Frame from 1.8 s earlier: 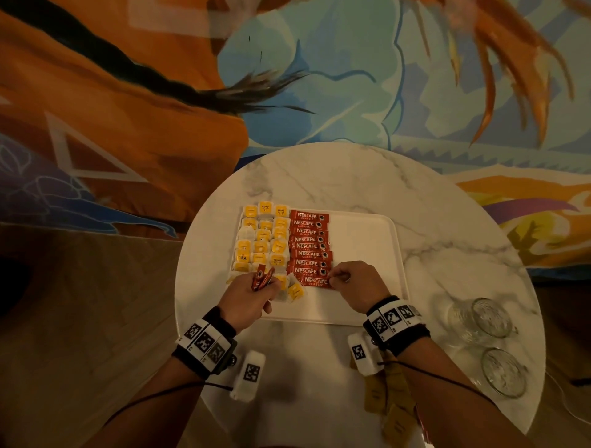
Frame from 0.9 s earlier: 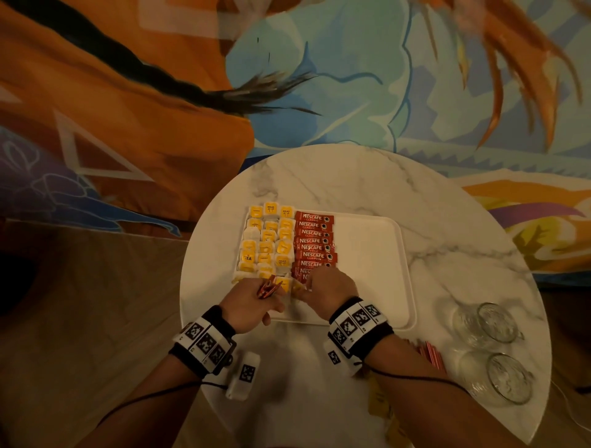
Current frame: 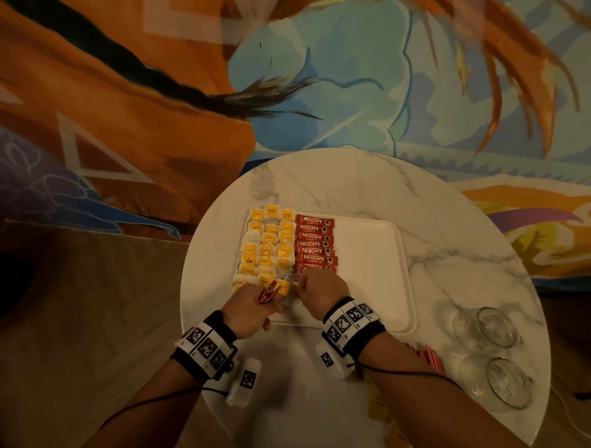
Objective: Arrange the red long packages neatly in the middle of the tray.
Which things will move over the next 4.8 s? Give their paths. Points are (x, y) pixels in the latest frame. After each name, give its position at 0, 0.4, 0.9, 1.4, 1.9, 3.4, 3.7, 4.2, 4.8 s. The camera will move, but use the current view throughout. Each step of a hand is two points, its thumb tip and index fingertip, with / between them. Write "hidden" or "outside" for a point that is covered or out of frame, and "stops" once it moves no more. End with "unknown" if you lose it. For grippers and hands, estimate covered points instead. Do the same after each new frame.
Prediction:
yellow-label tea bag: (297, 282) (297, 275) (304, 285) (281, 289) (282, 285) stops
red Nescafe sachet: (267, 292) (270, 287) (256, 281) (238, 275) (246, 275) (314, 315) (313, 295) (318, 293) (313, 290)
red Nescafe sachet: (272, 294) (275, 289) (263, 284) (244, 279) (253, 280) (291, 298) (293, 283) (285, 273) (295, 276)
left hand: (278, 303)/(284, 308) (277, 298)/(288, 294) (269, 292)/(273, 291) (253, 290)/(256, 286) (259, 288)/(266, 280) (311, 310)/(313, 301) (315, 296)/(318, 287) (291, 281)/(291, 279) (308, 284)/(308, 270)
right hand: (300, 286)/(302, 288) (304, 265)/(308, 269) (306, 277)/(293, 271) (281, 284)/(274, 284) (284, 274)/(281, 268) (326, 296)/(324, 281) (319, 292)/(321, 285) (334, 293)/(331, 290) (326, 288)/(335, 280)

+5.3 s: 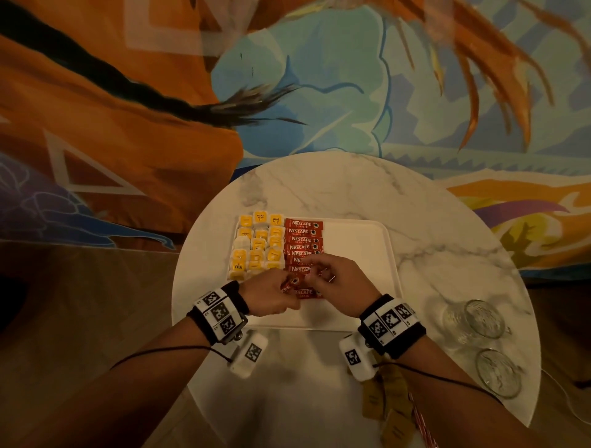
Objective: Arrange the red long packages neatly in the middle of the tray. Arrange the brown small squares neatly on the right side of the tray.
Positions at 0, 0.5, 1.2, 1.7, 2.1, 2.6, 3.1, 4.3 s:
red Nescafe sachet: (292, 282) (307, 284) (309, 305) stops
left hand: (299, 304)/(300, 300) (293, 286)/(296, 281) (297, 299)/(299, 298) (297, 297)/(300, 294) (295, 297)/(301, 293) (296, 299)/(300, 293) (326, 336)/(325, 316) (368, 375)/(362, 365)
right hand: (306, 275)/(302, 263) (325, 275)/(323, 275) (327, 298)/(326, 300) (325, 293)/(330, 286) (327, 273)/(325, 259) (338, 280)/(335, 265) (370, 316)/(364, 299) (395, 384)/(393, 373)

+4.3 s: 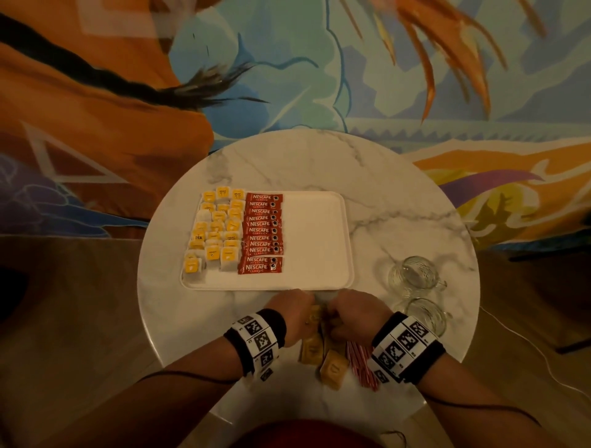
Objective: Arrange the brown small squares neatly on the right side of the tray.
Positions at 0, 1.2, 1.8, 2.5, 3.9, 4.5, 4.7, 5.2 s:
brown square packet: hidden hidden hidden (268, 221) (277, 192) stops
brown square packet: hidden hidden hidden hidden (259, 214) (264, 220) (265, 222) (302, 196)
brown square packet: hidden (288, 291) (260, 261) (254, 241) (250, 229) (255, 241) (255, 241) (254, 246)
left hand: (313, 328)/(310, 319) (289, 280)/(300, 280) (270, 259)/(276, 252) (260, 232)/(267, 227) (258, 218)/(262, 223) (260, 225)/(267, 230) (260, 227)/(266, 229) (255, 227)/(266, 233)
right hand: (334, 332)/(334, 324) (303, 276)/(294, 275) (276, 252)/(278, 238) (281, 230)/(277, 236) (273, 211)/(272, 217) (275, 230)/(270, 232) (273, 232)/(267, 227) (309, 198)/(307, 197)

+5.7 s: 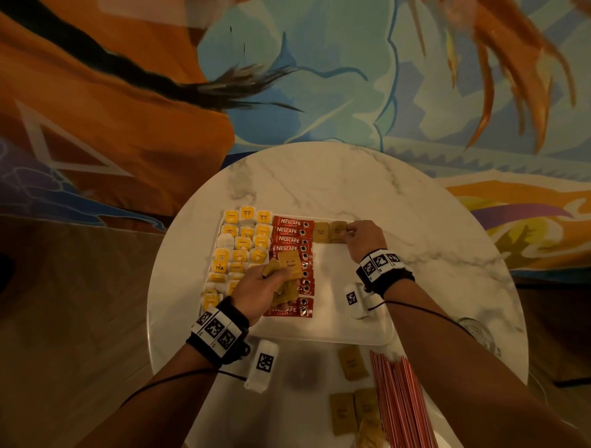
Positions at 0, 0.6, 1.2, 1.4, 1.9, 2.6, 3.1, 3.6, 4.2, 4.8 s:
brown square packet: (290, 263) (289, 267) (290, 262) (294, 264) (320, 247) stops
brown square packet: hidden hidden hidden hidden hidden hidden (296, 278) (302, 282) (338, 247) (335, 244)
left hand: (290, 268)/(296, 272) (289, 272)/(294, 275) (287, 267)/(289, 275) (289, 268)/(292, 277) (277, 270)/(296, 275) (290, 275)/(295, 285) (289, 268)/(292, 279) (297, 287)/(300, 289) (286, 297)/(297, 275) (288, 289)/(291, 274)
right hand: (347, 232)/(345, 233) (325, 239)/(327, 231) (304, 244)/(301, 259) (301, 265)/(299, 273) (326, 245)/(324, 254) (311, 252)/(307, 260) (305, 284)/(303, 290) (311, 284)/(309, 289) (343, 247)/(344, 259) (324, 254)/(322, 258)

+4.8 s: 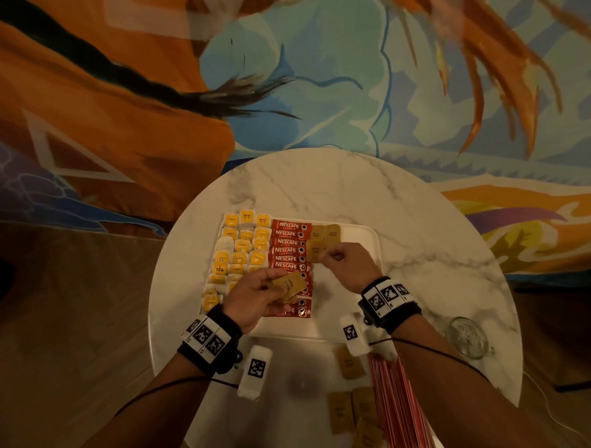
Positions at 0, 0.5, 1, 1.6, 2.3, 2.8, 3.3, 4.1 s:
brown square packet: (292, 285) (295, 284) (297, 294) (319, 267) stops
brown square packet: (282, 288) (278, 284) (279, 284) (278, 287) (284, 288) (290, 292) (298, 292) (335, 267)
left hand: (287, 289)/(289, 275) (289, 288)/(288, 274) (293, 284)/(289, 274) (281, 293)/(286, 272) (286, 288)/(284, 272) (297, 294)/(294, 285) stops
right hand: (321, 256)/(319, 260) (303, 290)/(298, 274) (304, 294)/(304, 296) (327, 265)/(324, 269) (323, 265)/(322, 267) (301, 291)/(296, 288) (309, 297)/(310, 302) (342, 267)/(341, 278)

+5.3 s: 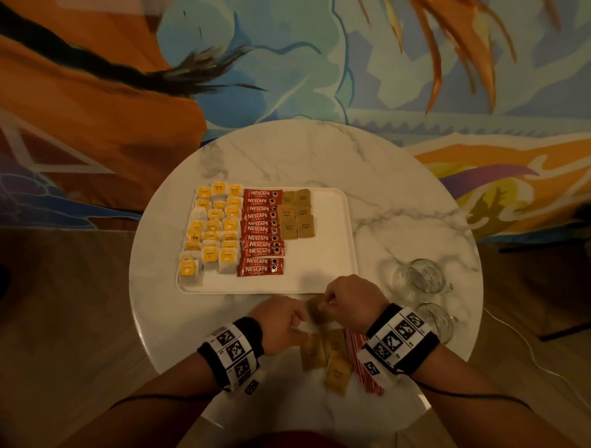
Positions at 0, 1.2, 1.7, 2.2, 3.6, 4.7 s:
bunch of brown square packets: (327, 357) (327, 357) (332, 370) (328, 370) (268, 267) (272, 261)
brown square packet: (318, 309) (311, 320) hidden hidden (292, 268) (302, 239)
left hand: (311, 334)/(307, 319) (317, 298)/(320, 309) (327, 320)/(330, 320) (328, 334)/(335, 330) (286, 265)/(286, 265) (277, 266)/(281, 259)
right hand: (320, 301)/(328, 304) (318, 318)/(322, 327) (334, 361)/(342, 357) (335, 381)/(352, 373) (301, 268)/(298, 273) (286, 254)/(289, 267)

